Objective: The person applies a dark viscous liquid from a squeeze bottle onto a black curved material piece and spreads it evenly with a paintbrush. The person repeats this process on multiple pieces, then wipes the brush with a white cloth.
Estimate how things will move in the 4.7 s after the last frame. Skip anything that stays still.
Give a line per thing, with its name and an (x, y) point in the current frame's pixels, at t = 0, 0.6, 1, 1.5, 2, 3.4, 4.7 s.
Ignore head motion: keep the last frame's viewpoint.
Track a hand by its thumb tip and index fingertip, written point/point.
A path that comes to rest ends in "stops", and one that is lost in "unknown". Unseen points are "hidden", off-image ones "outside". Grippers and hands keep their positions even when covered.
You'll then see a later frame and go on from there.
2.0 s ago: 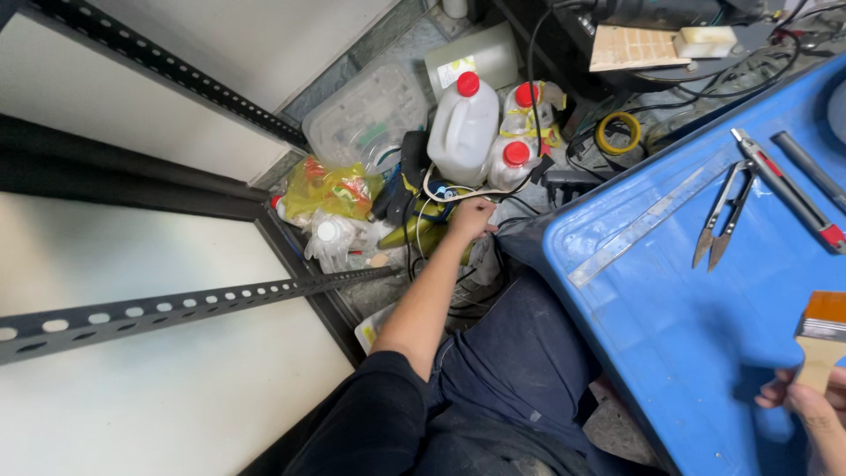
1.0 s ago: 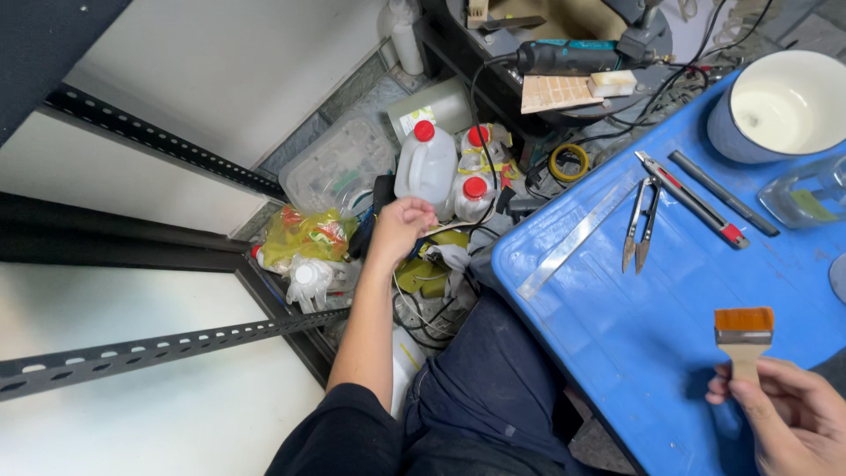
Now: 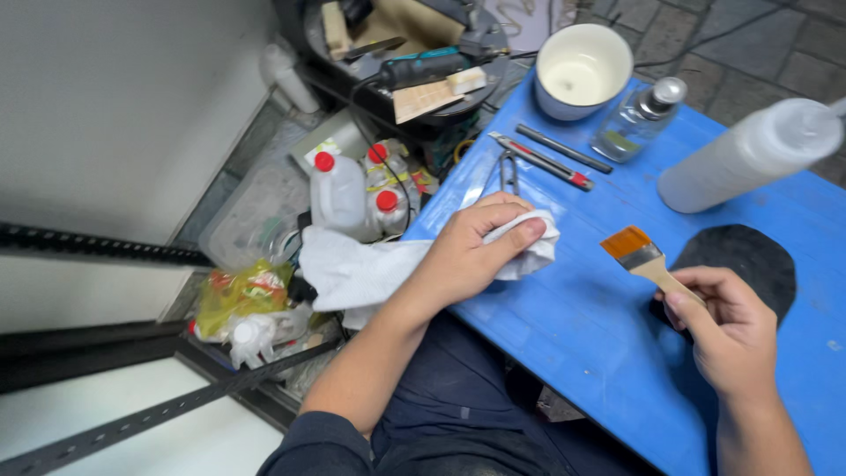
wooden paintbrush with orange bristles: (653, 268) (687, 269) (677, 272) (675, 282) (676, 282) (684, 308) (690, 297)
white cloth: (390, 270) (425, 268) (423, 269) (430, 269) (440, 267) (445, 280) (447, 274)
left hand: (542, 227)/(548, 228) (599, 206)/(610, 209) (615, 221)/(628, 230) (636, 258)/(630, 249) (645, 245)/(638, 239) (665, 292)/(662, 282) (658, 274)/(657, 274)
right hand: (676, 295)/(673, 283) (705, 288)/(714, 283) (691, 291)/(704, 287) (680, 294)/(687, 285) (685, 296)/(692, 289) (690, 303)/(673, 296) (681, 302)/(677, 294)

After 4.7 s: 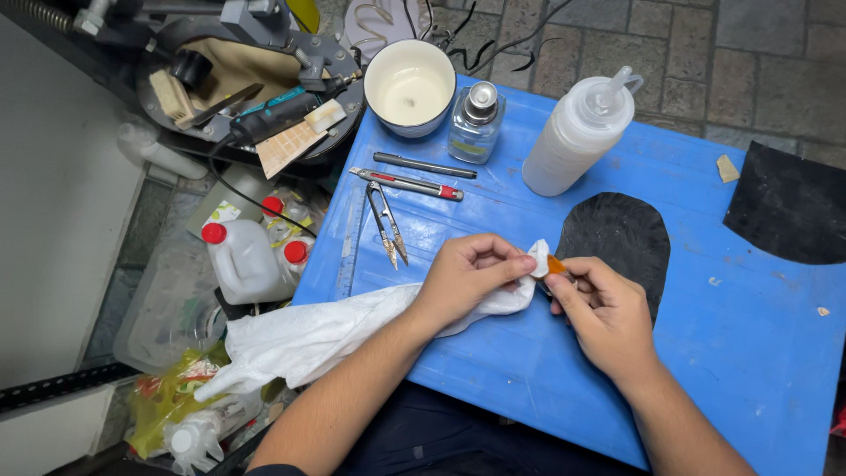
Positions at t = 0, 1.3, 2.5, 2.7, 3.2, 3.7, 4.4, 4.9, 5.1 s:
wooden paintbrush with orange bristles: (560, 274) (578, 278) (570, 318) (578, 309) (596, 280) (593, 303) (599, 305) (576, 322) (577, 322)
left hand: (524, 265)/(526, 263) (505, 241)/(498, 224) (552, 293)/(554, 285) (556, 282)/(557, 274) (537, 228)/(541, 255) (579, 266)/(580, 257) (535, 221)/(538, 232) (576, 274)/(563, 278) (572, 260)/(571, 291)
right hand: (554, 282)/(551, 274) (559, 282)/(559, 265) (559, 330)/(558, 308) (563, 322)/(565, 302) (592, 280)/(584, 265) (598, 274)/(578, 267) (604, 277)/(590, 269) (576, 299)/(562, 294) (580, 299)/(562, 287)

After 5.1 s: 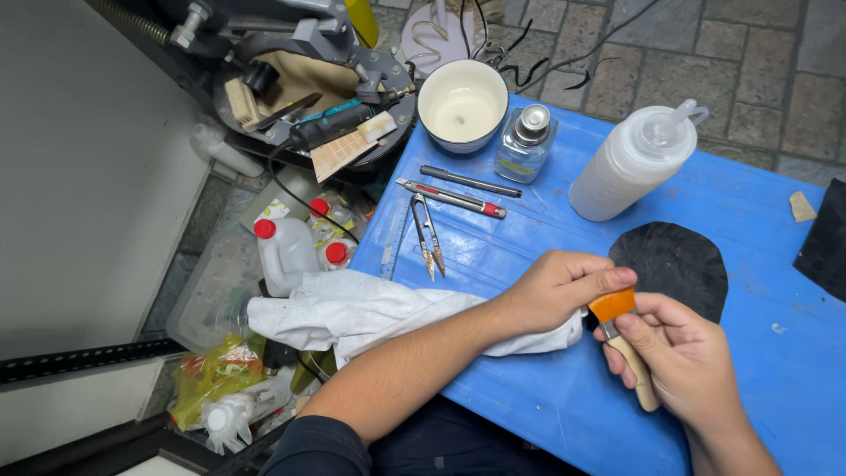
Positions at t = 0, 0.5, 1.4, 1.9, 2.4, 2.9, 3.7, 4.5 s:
wooden paintbrush with orange bristles: (620, 342) (596, 326) (610, 316) (631, 319) (634, 324) (618, 331) (651, 307) (645, 316)
white cloth: (377, 315) (373, 317) (381, 318) (389, 317) (380, 320) (415, 333) (386, 320) (378, 314)
left hand: (621, 277)/(616, 310) (617, 285)/(586, 290) (604, 270)/(595, 289) (625, 295)/(622, 290) (606, 274)/(585, 301) (604, 308)/(605, 315) (621, 297)/(622, 279) (612, 294)/(609, 284)
right hand: (625, 319)/(607, 304) (595, 317)/(585, 316) (605, 323)/(606, 310) (622, 320)/(624, 304) (632, 323)/(629, 308) (613, 323)/(603, 312) (651, 306)/(648, 290) (626, 317)/(620, 292)

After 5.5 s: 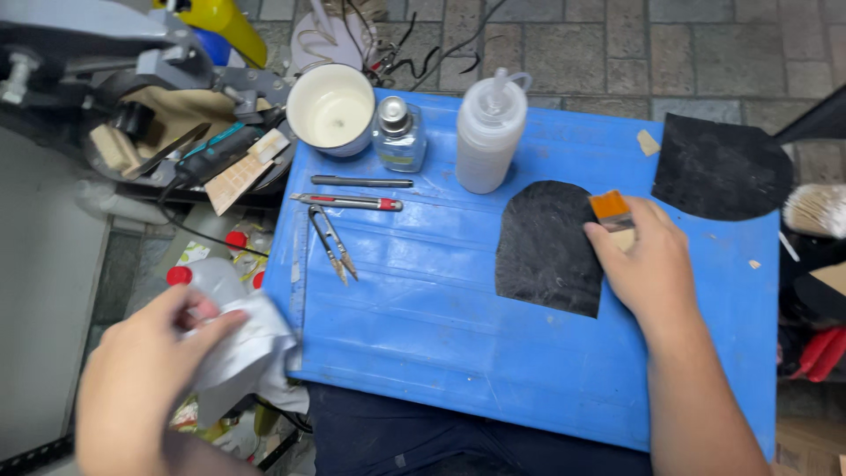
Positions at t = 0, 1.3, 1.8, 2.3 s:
wooden paintbrush with orange bristles: (619, 229) (716, 270) (715, 236) outside
black curved material piece: (549, 247) (644, 248) (675, 232) (628, 160)
left hand: (239, 319)/(202, 323) (533, 327)/(508, 229) (613, 294)/(598, 168) (605, 215)/(557, 114)
right hand: (586, 223)/(610, 194) (685, 250)/(693, 244) (674, 239)/(680, 227) (814, 269)/(821, 276)

